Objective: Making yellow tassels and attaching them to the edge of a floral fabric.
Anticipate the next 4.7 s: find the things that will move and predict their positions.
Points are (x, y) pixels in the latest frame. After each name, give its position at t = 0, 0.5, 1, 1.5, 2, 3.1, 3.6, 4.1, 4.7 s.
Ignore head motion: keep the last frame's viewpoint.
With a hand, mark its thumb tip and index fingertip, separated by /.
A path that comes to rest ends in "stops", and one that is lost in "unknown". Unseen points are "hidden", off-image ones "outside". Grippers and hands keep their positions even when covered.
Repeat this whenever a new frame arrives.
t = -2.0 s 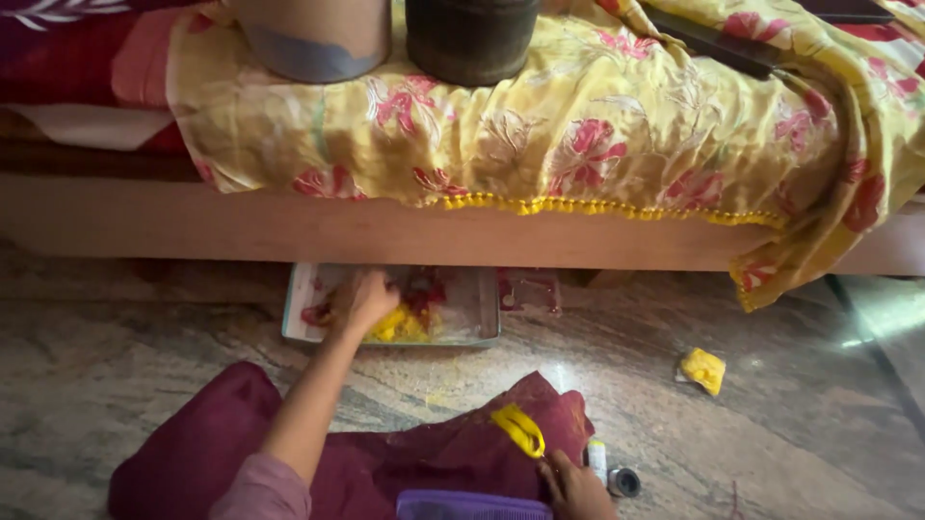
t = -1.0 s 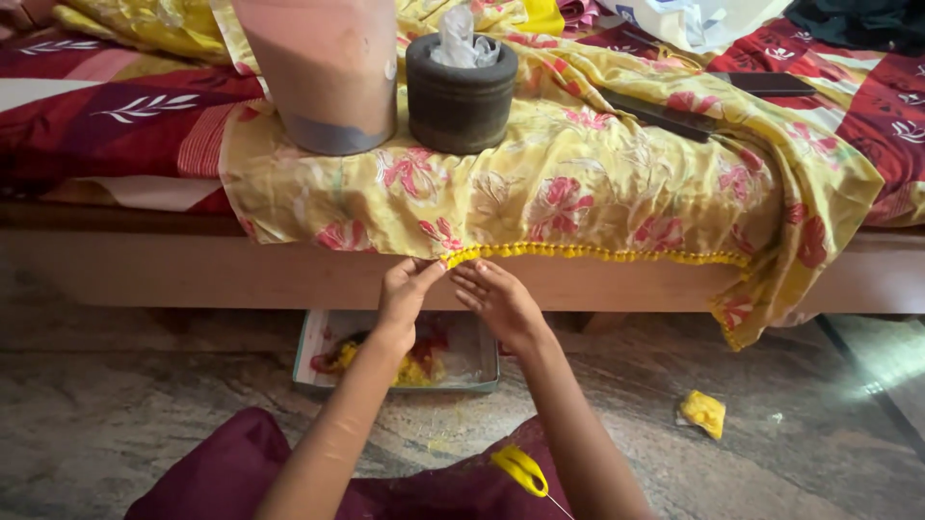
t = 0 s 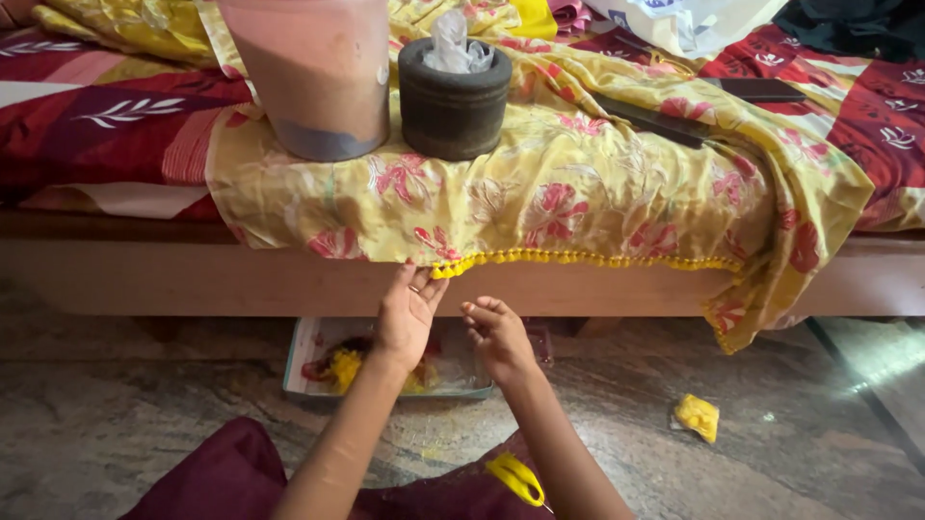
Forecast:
yellow thread bundle on a needle: (517, 478) (517, 478) (517, 478) (530, 487) hidden (455, 326) stops
yellow floral fabric with tassel edge: (532, 181) (534, 181) (542, 181) (544, 188) (551, 185) stops
left hand: (409, 267)/(420, 253) (403, 266)/(421, 250) (393, 272)/(422, 266) (425, 274)/(423, 273) stops
right hand: (473, 303)/(480, 296) (462, 274)/(467, 271) (555, 463)/(560, 448) outside/(557, 519) (470, 350)/(467, 338) (443, 294)/(443, 287) stops

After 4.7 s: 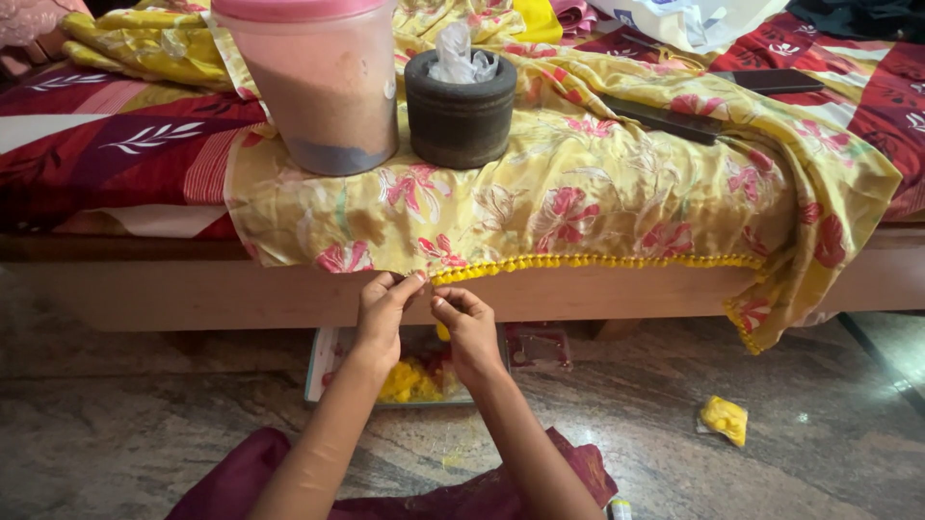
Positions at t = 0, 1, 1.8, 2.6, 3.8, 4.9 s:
yellow thread bundle on a needle: (442, 331) (431, 334) (435, 319) (444, 315) (439, 341) (442, 370)
left hand: (418, 276)/(417, 282) (421, 277)/(422, 278) (423, 285)/(418, 273) (440, 294)/(457, 276) (448, 302)/(446, 272) (427, 284)/(427, 280)
right hand: (436, 300)/(435, 294) (436, 296)/(438, 291) (446, 275)/(447, 268) (464, 254)/(465, 250) (470, 261)/(473, 252) (448, 325)/(447, 317)

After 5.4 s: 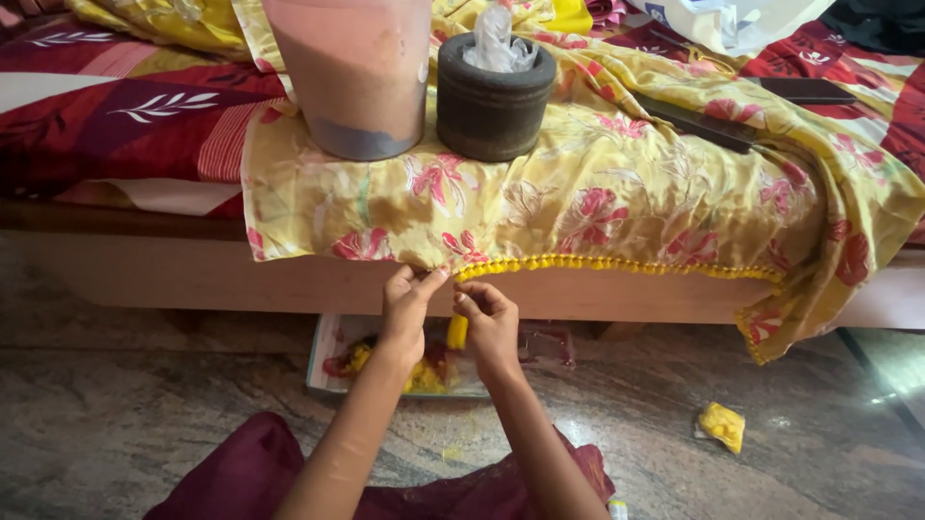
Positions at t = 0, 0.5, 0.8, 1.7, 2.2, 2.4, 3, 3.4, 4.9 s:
yellow thread bundle on a needle: (457, 332) (461, 330) (461, 328) (458, 327) (462, 326) (458, 328) (439, 332) (461, 311) (470, 299)
left hand: (441, 269)/(441, 258) (442, 269)/(441, 256) (443, 268)/(442, 258) (444, 268)/(442, 258) (444, 269)/(440, 261) (445, 267)/(442, 257) (445, 268)/(443, 255) (455, 273)/(452, 264) (460, 266)/(488, 264)
right hand: (459, 295)/(457, 289) (458, 295)/(456, 289) (458, 294)/(457, 289) (457, 293)/(456, 288) (457, 294)/(456, 290) (457, 294)/(456, 292) (470, 293)/(481, 289) (472, 267)/(474, 260) (505, 217)/(497, 222)

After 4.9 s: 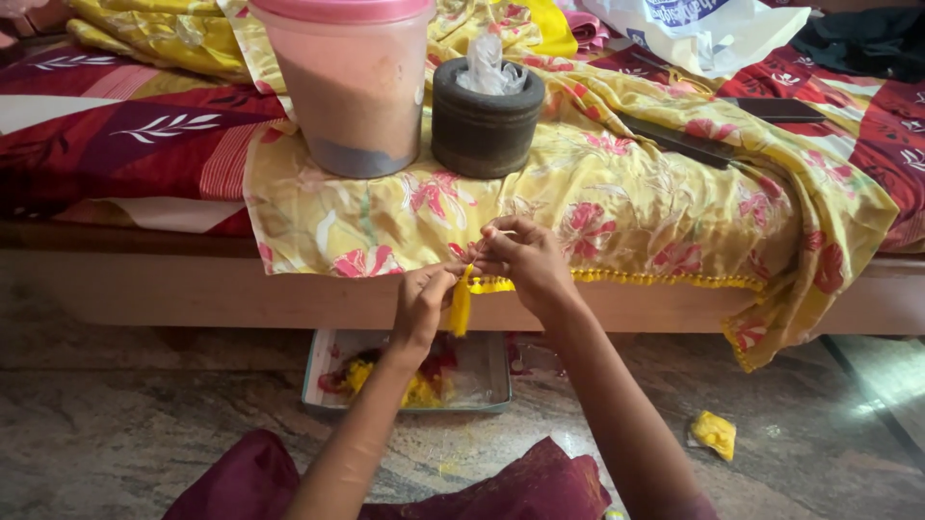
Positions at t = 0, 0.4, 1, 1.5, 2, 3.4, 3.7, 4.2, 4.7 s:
yellow thread bundle on a needle: (460, 305) (471, 273) (473, 258) (454, 321) (457, 300) (466, 325) (482, 290) (474, 314) (456, 311)
left hand: (449, 273)/(476, 271) (449, 276)/(475, 273) (458, 291)/(460, 272) (450, 288)/(435, 278) (450, 293)/(435, 295) (465, 292)/(471, 299) (471, 308)/(467, 298) (467, 289)/(473, 299) (453, 278)/(466, 285)
right hand: (492, 225)/(485, 230) (512, 191)/(507, 194) (514, 189)/(509, 191) (457, 393)/(446, 382) (468, 324)/(460, 322) (469, 306)/(461, 312) (475, 290)/(466, 295) (484, 323)/(482, 316) (500, 466)/(485, 449)

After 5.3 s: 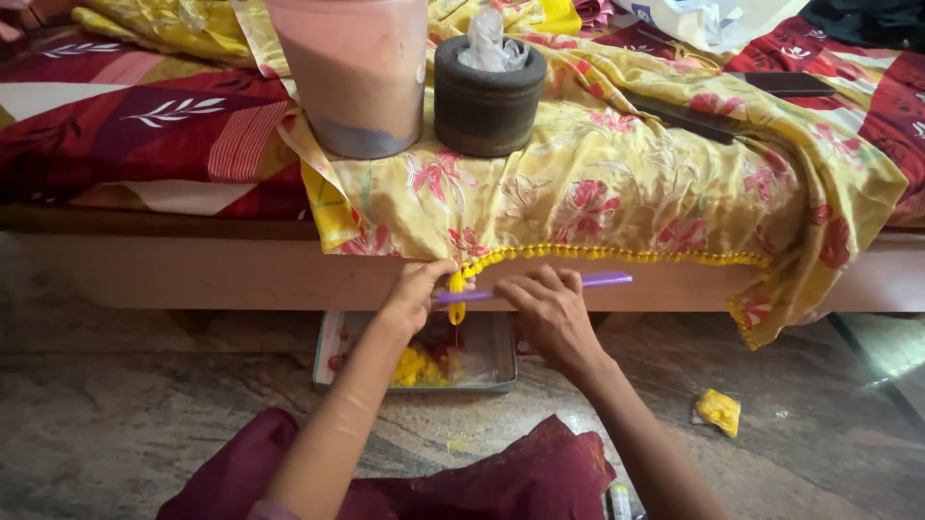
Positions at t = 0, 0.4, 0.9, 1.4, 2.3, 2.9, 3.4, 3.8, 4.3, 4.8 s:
yellow thread bundle on a needle: (457, 299) (460, 295) (462, 292) (458, 297) (477, 290) (472, 302) (491, 371) (487, 419) (519, 379) (591, 407)
purple tail comb: (542, 286) (542, 293) (557, 316) (547, 342) hidden hidden (473, 512) (473, 512) (468, 503) (663, 470)
yellow floral fabric with tassel edge: (562, 179) (564, 175) (567, 180) (566, 185) (573, 186) (583, 181) stops
left hand: (452, 263)/(461, 268) (454, 261)/(465, 265) (462, 269)/(467, 274) (461, 273)/(474, 283) (467, 299)/(467, 283) (457, 284)/(476, 283) (480, 382)/(475, 385) (501, 439)/(507, 433) (526, 366)/(535, 359) (581, 426)/(587, 420)
right hand: (517, 302)/(501, 283) (525, 298)/(514, 289) (525, 291)/(513, 297) (524, 332)/(515, 340) (471, 287)/(462, 289) (470, 350)/(461, 343) (513, 425)/(518, 422) (514, 440)/(519, 436) (479, 518)/(479, 496) outside/(634, 511)

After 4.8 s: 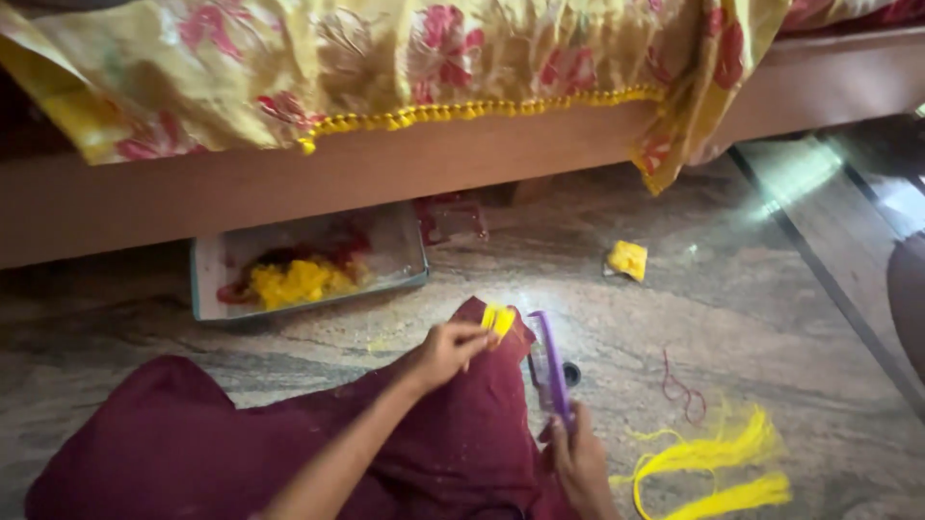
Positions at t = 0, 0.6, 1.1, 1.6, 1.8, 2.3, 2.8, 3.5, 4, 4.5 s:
yellow thread bundle on a needle: (497, 321) (485, 363) (476, 368) (446, 345) (433, 334) (394, 303) (422, 207) (467, 212) (465, 214) (383, 260)
purple tail comb: (555, 376) (563, 357) (492, 386) (394, 463) stops
yellow floral fabric with tassel edge: (419, 40) (419, 40) (419, 40) (419, 40) (419, 40) (416, 46) (436, 51) (429, 61) (427, 59) (406, 44)
left hand: (487, 342)/(495, 334) (453, 388)/(462, 379) (444, 391)/(451, 380) (400, 340)/(407, 330) (392, 310)/(395, 302) (301, 178)/(314, 177) (299, 177)/(315, 188) (331, 194)/(331, 183) (323, 189)/(325, 184) (310, 182)/(311, 174)
right hand: (546, 421)/(548, 411) (559, 403)/(560, 389) (543, 417)/(539, 396) (458, 397)/(460, 389) (397, 307)/(398, 292) (404, 249)/(399, 250) (461, 163)/(454, 161) (508, 163)/(501, 163) (507, 166)/(503, 167) (401, 223)/(394, 211)

